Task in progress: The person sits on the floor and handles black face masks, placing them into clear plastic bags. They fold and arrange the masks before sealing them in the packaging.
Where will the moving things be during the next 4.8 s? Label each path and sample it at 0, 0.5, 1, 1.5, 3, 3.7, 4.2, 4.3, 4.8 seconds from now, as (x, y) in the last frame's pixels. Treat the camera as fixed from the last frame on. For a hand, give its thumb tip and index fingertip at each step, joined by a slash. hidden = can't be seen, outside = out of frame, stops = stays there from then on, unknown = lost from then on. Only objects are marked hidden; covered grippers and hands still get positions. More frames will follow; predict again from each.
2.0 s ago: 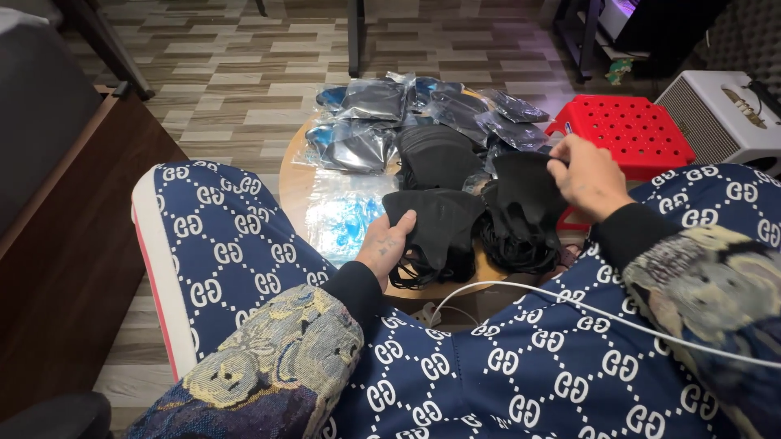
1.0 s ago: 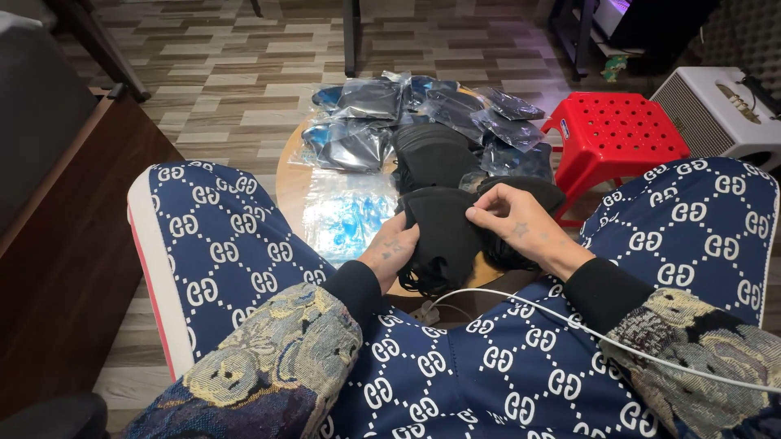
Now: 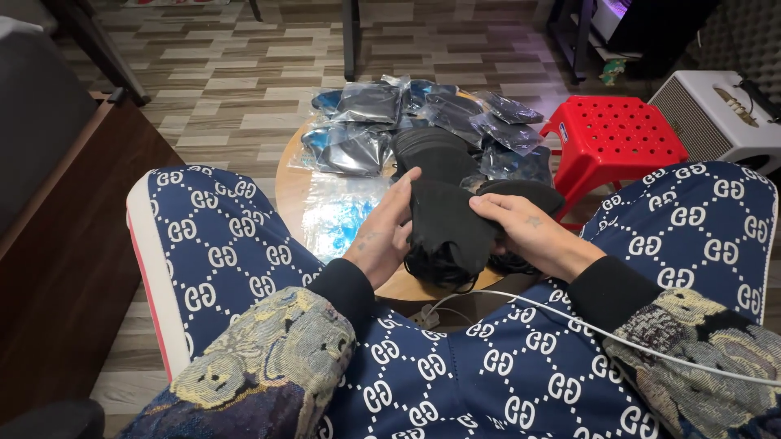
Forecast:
stack of black face masks: (449, 227) (451, 225) (435, 223) (429, 220) (438, 226) (445, 223) (446, 224) (443, 225) (434, 225)
black face mask: (450, 223) (452, 221) (435, 221) (429, 218) hidden hidden hidden hidden hidden
left hand: (411, 178)/(424, 171) (413, 181)/(430, 179) (423, 211)/(418, 218) (418, 204)/(408, 211) (425, 176)/(433, 200) (401, 177)/(422, 173) (431, 191)/(441, 194) (439, 206)/(440, 207) (418, 210)/(413, 217)
right hand: (470, 200)/(465, 220) (469, 200)/(466, 222) (486, 190)/(489, 192) (527, 205)/(533, 177) (463, 207)/(469, 203) (463, 195)/(462, 221) (459, 193)/(458, 209) (456, 194)/(456, 209) (527, 206)/(540, 181)

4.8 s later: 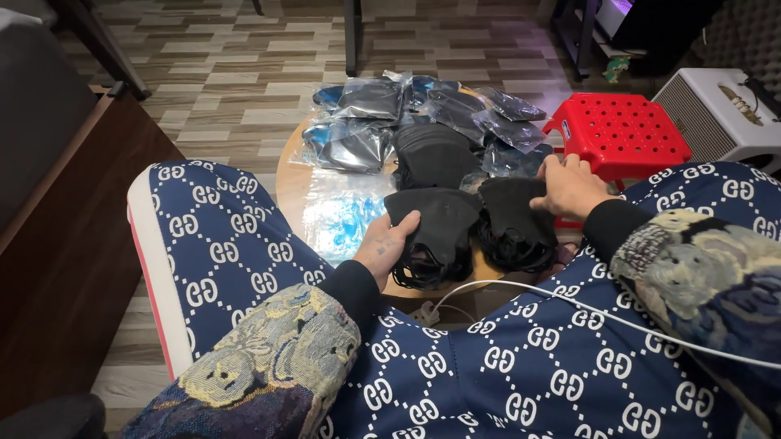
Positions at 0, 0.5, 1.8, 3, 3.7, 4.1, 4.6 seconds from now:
stack of black face masks: (436, 222) (436, 222) (440, 221) (449, 218) (448, 211) (457, 199) (485, 192)
left hand: (420, 207)/(415, 214) (427, 211)/(419, 217) (443, 199)/(429, 199) (409, 174)/(431, 168) (438, 201)/(423, 202) (428, 194)/(415, 197) (388, 228)/(355, 220)
right hand: (529, 204)/(542, 178) (536, 191)/(548, 173) (472, 205)/(480, 202) (462, 194)/(458, 215) (458, 184)/(459, 185) (461, 189)/(468, 193) (489, 180)/(500, 180)

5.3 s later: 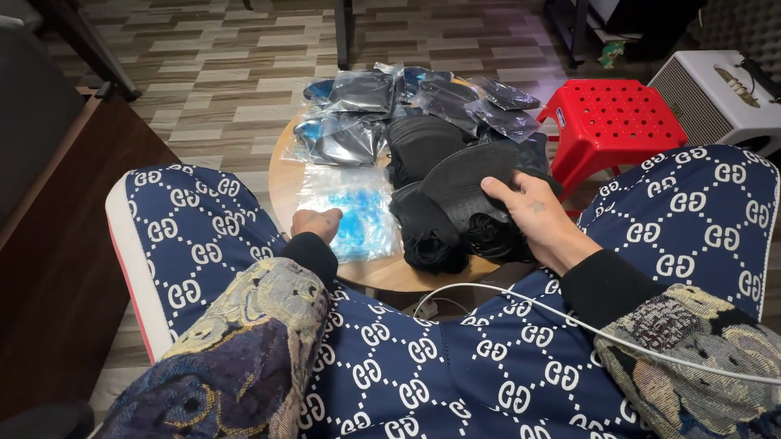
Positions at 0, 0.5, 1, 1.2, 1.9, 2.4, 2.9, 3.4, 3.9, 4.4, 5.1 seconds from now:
stack of black face masks: (473, 189) (456, 199) (384, 206) (383, 200) (440, 125) (441, 206) (471, 191) (509, 130) (485, 164) (474, 163) (460, 175)
clear plastic bag: (347, 210) (345, 210) (332, 213) (327, 209) (382, 159) (391, 156) (403, 161) (414, 180) (417, 195) (426, 192) (428, 193)
left hand: (337, 231)/(320, 222) (346, 205)/(335, 199) (328, 214)/(329, 202) (310, 193)/(332, 212) (303, 179)/(337, 213) (382, 157)/(379, 163) (412, 175)/(402, 165) (421, 176)/(414, 171) (442, 187)/(438, 167) (452, 171)/(440, 166) (446, 180)/(432, 163)
right hand: (475, 178)/(478, 179) (464, 191)/(464, 195) (399, 197)/(404, 205) (391, 190)/(398, 195) (450, 117)/(449, 118) (447, 197)/(451, 196) (481, 184)/(482, 177) (522, 126)/(515, 113) (488, 160)/(486, 148) (471, 166)/(484, 137) (476, 173)/(474, 159)

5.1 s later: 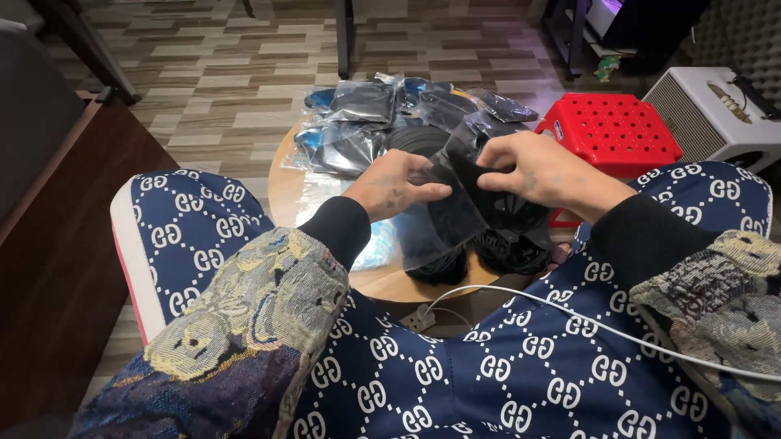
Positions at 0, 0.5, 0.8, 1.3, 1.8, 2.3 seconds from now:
stack of black face masks: (464, 185) (447, 207) (446, 190) (447, 189) (431, 153) (482, 148)
clear plastic bag: (439, 205) (447, 209) (443, 196) (447, 187) (422, 150) (480, 147)
left hand: (451, 190)/(436, 173) (446, 155)/(422, 116) (438, 189)/(418, 176) (448, 180)/(432, 176) (420, 149)/(421, 155) (455, 167)/(459, 177)
right hand: (480, 183)/(477, 170) (476, 197)/(469, 186) (474, 183)/(470, 176) (468, 178)/(466, 182) (481, 192)/(468, 204) (523, 165)/(514, 186)

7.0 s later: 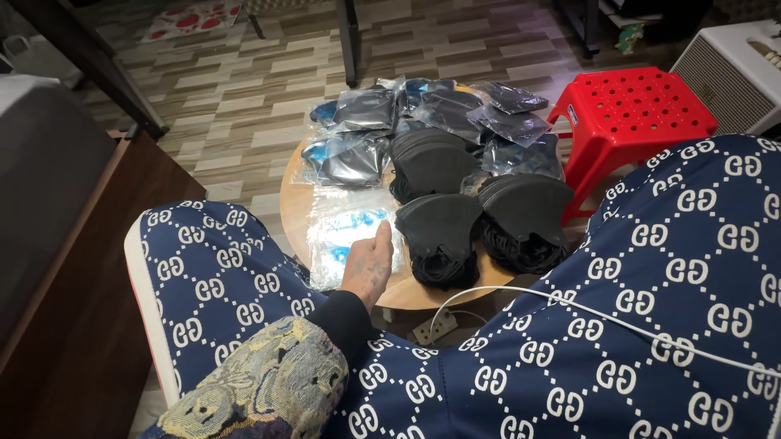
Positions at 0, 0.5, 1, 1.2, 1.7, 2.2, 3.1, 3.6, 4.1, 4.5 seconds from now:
bundle of blue-printed plastic bags: hidden hidden hidden hidden hidden hidden (350, 204) (385, 202) (368, 231) (342, 234)
left hand: (385, 224)/(387, 263) (385, 227)/(387, 266) (384, 228)/(388, 266) (383, 227)/(388, 266) (378, 212)/(386, 253) (384, 206)/(390, 242) (428, 159)/(419, 170) (397, 173)/(393, 180) (368, 219)/(360, 223) (325, 243)/(303, 251)

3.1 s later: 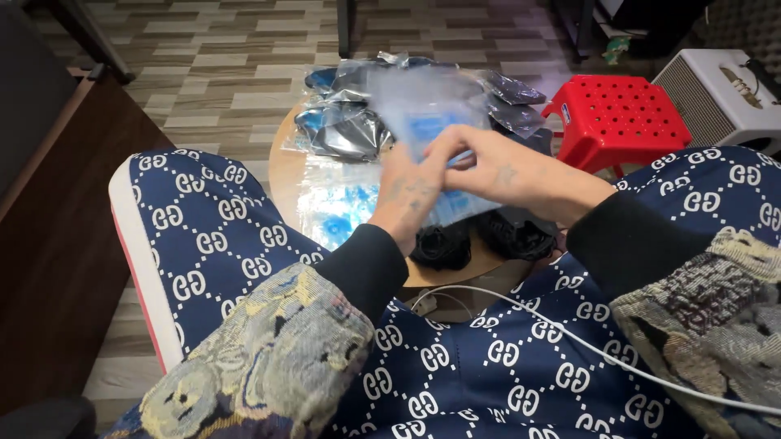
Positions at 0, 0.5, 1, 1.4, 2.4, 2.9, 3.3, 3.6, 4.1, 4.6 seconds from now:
bundle of blue-printed plastic bags: (437, 144) (452, 153) (392, 193) (353, 198) (342, 199) stops
black face mask: (436, 198) (436, 198) (436, 198) (436, 198) (436, 198) (436, 198) (451, 197) (426, 211) (397, 211) (395, 213)
left hand: (472, 123)/(446, 138) (437, 134)/(418, 146) (378, 186)/(364, 191) (325, 208)/(298, 215) (365, 170)/(337, 143) (390, 206)/(380, 194) (434, 173)/(410, 182) (436, 179)/(426, 196) (388, 191)/(384, 203) (385, 196)/(382, 206)
right hand: (425, 181)/(433, 187) (476, 130)/(491, 147) (514, 171)/(520, 167) (516, 181)/(518, 173) (463, 212)/(465, 170) (470, 191)/(477, 175) (486, 181)/(481, 172) (456, 198)/(449, 194) (461, 227)/(458, 218) (471, 195)/(472, 172)

